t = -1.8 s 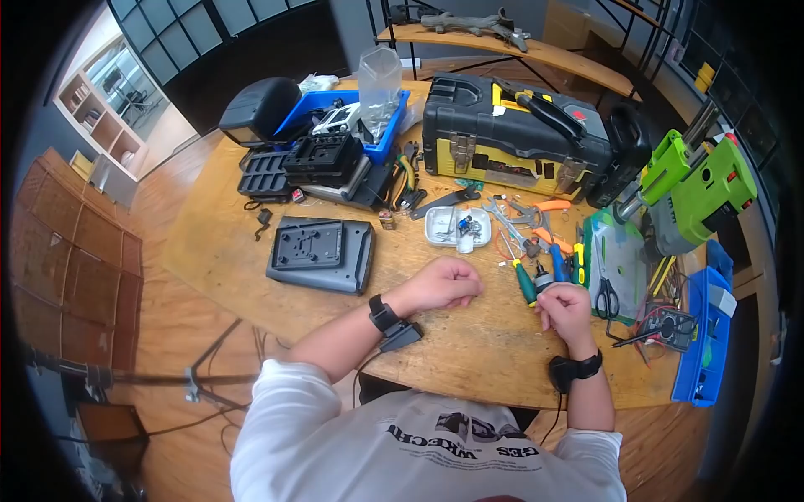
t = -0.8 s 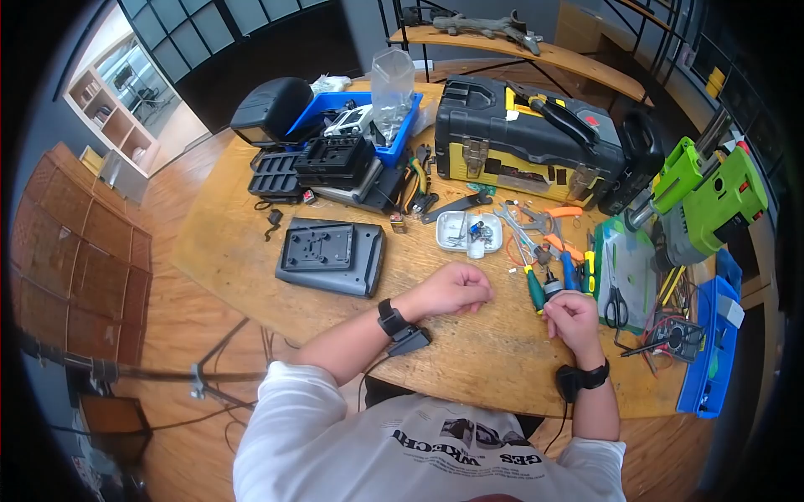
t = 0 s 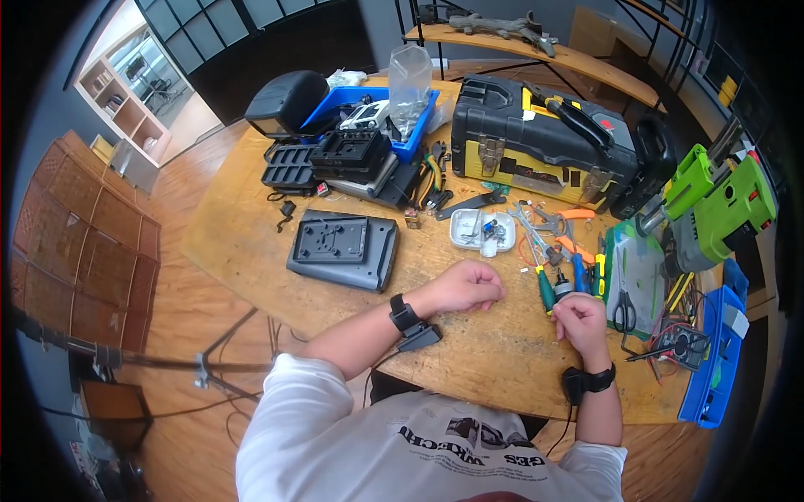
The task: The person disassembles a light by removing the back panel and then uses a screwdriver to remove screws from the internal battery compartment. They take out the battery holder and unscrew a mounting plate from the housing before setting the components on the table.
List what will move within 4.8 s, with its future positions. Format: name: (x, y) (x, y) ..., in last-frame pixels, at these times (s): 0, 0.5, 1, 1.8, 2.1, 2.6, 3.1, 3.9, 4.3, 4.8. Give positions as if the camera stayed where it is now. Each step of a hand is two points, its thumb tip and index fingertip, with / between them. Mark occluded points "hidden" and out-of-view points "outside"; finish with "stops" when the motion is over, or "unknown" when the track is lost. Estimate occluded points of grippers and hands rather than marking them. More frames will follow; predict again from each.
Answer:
black battery charger with label on its back: (290, 167) (290, 167) (290, 167) (287, 159) (290, 156) (249, 164) (416, 262) (459, 299) (460, 301) (480, 327)
left hand: (503, 293)/(501, 301) (502, 292)/(500, 301) (500, 294)/(499, 301) (318, 189)/(307, 179) (304, 188)/(296, 176) (236, 163)/(226, 179) (333, 233)/(338, 247) (359, 262)/(392, 255) (369, 266)/(392, 267) (429, 305)/(427, 316)

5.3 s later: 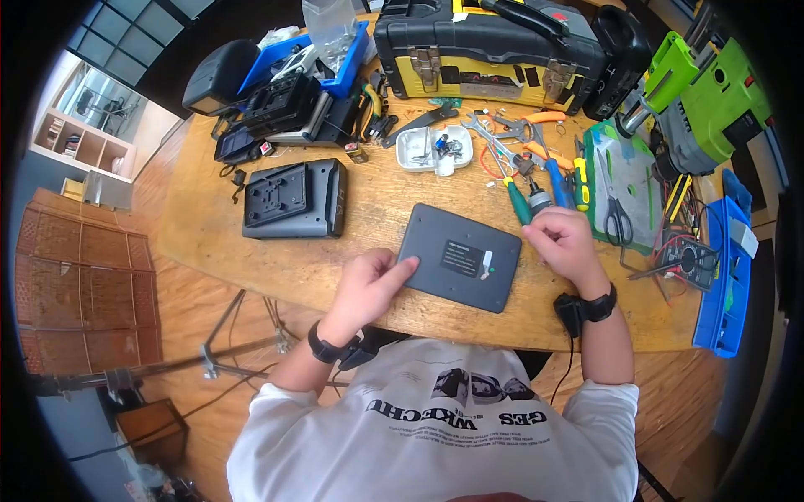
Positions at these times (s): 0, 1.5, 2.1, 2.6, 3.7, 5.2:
black battery charger with label on its back: (460, 257) (470, 267) (469, 268) (474, 277) stops
left hand: (411, 262)/(394, 286) (429, 274)/(399, 286) (428, 274)/(403, 286) (431, 244)/(403, 250) (425, 185)/(416, 195) (440, 151)/(434, 153)

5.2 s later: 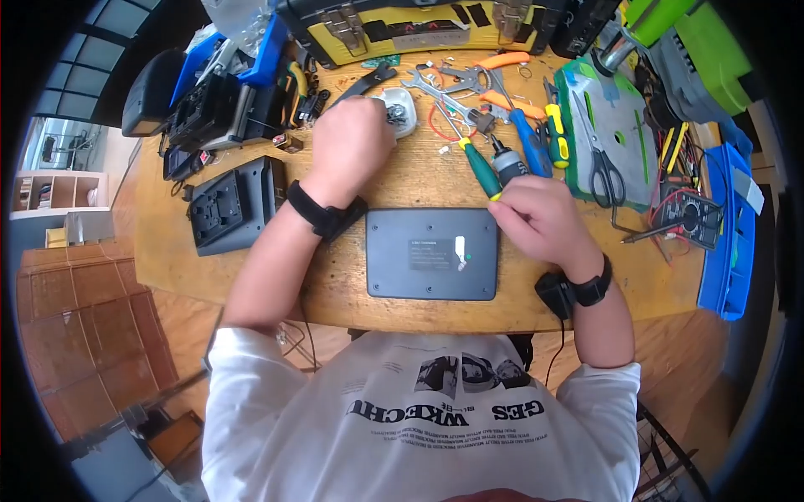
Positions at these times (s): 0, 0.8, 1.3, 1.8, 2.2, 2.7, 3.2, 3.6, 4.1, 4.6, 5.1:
small dark screw: hidden (440, 217) (486, 230) (481, 222) hidden hidden hidden hidden hidden hidden hidden
left hand: (377, 122)/(371, 126) (428, 223)/(433, 217) (480, 235)/(477, 229) (475, 228)/(475, 220) (464, 234)/(467, 215) (460, 232)/(465, 217) (456, 233)/(464, 217) (457, 233)/(464, 218) (459, 235)/(465, 220) (461, 236)/(468, 219) (455, 301)/(472, 212)
right hand: (494, 209)/(509, 217) (497, 206)/(508, 210) (494, 226)/(495, 220) (491, 227)/(491, 223) (494, 230)/(501, 227) (490, 229)/(502, 226) (492, 234)/(502, 230) (492, 224)/(512, 228) (486, 221)/(514, 230) (488, 189)/(509, 200) (483, 189)/(507, 196)

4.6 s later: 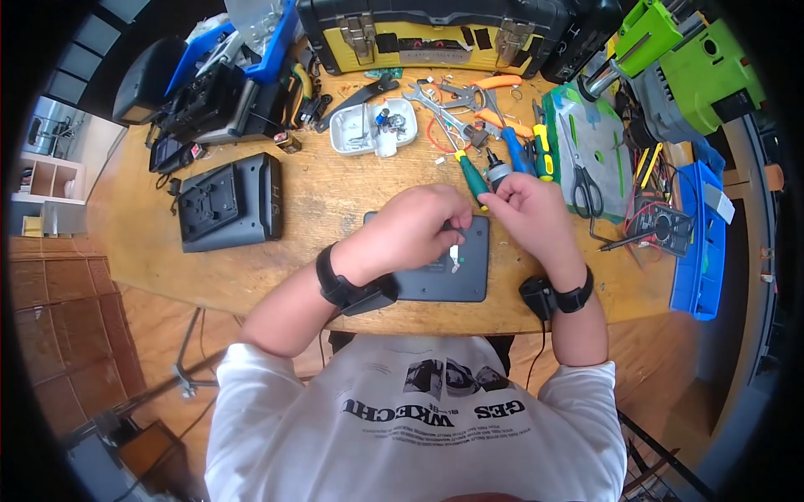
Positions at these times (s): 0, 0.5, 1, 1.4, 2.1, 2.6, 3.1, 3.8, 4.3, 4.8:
black battery charger with label on its back: (433, 267) (429, 259) (409, 248) (404, 253) stops
green and yellow screwdriver: (472, 177) (463, 180) (508, 149) (487, 184) (471, 203) (472, 198) (471, 207) (467, 214) (475, 201) (478, 187)
left hand: (457, 240)/(465, 224) (449, 302)/(470, 217) (423, 287)/(435, 209) (442, 209)/(445, 200) (453, 223)/(455, 213) (454, 218)/(456, 212) (454, 223)/(457, 212) stops
right hand: (482, 198)/(501, 209) (476, 198)/(497, 205) (521, 148)/(532, 134) (502, 181)/(501, 150) (480, 203)/(481, 175) (484, 197)/(484, 168) (481, 208)/(489, 187) (450, 217)/(471, 191) (472, 190)/(497, 179) (466, 196)/(476, 175)

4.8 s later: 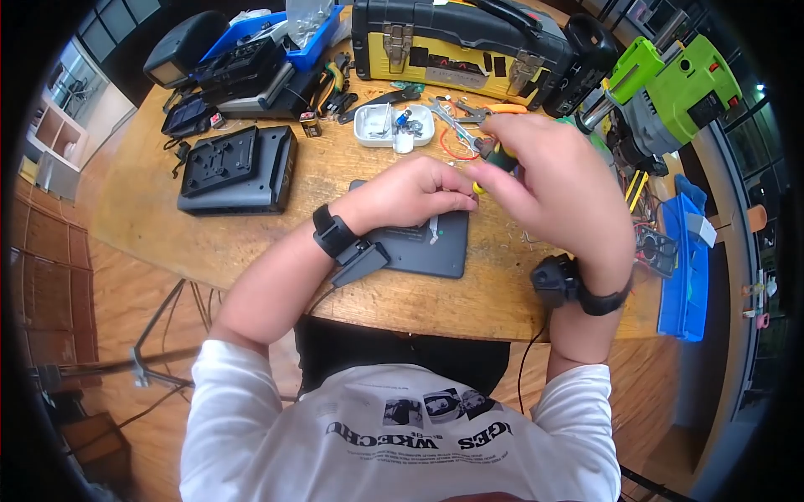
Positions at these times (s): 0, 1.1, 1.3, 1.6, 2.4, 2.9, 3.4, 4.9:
right hand: (489, 162)/(499, 145) (501, 162)/(514, 147) (486, 169)/(506, 156) (484, 164)/(501, 147) (499, 171)/(509, 156) (485, 183)/(487, 164) (501, 169)/(500, 148) (494, 173)/(513, 158)

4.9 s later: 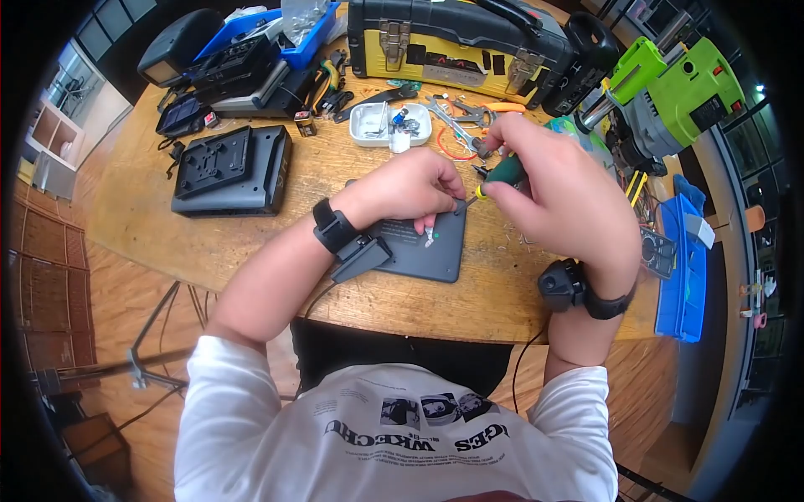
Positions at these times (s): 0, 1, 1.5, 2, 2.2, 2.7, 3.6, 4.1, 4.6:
green and yellow screwdriver: (504, 173) (499, 187) (496, 186) (499, 186) (504, 176) (505, 176) (526, 185) (527, 186) (519, 184)
right hand: (493, 177)/(513, 161) (492, 185)/(501, 171) (496, 180)/(502, 158) (491, 180)/(502, 169) (503, 176)/(509, 158) (502, 177)/(508, 164) (534, 182)/(532, 167) (531, 183)/(532, 170) unknown

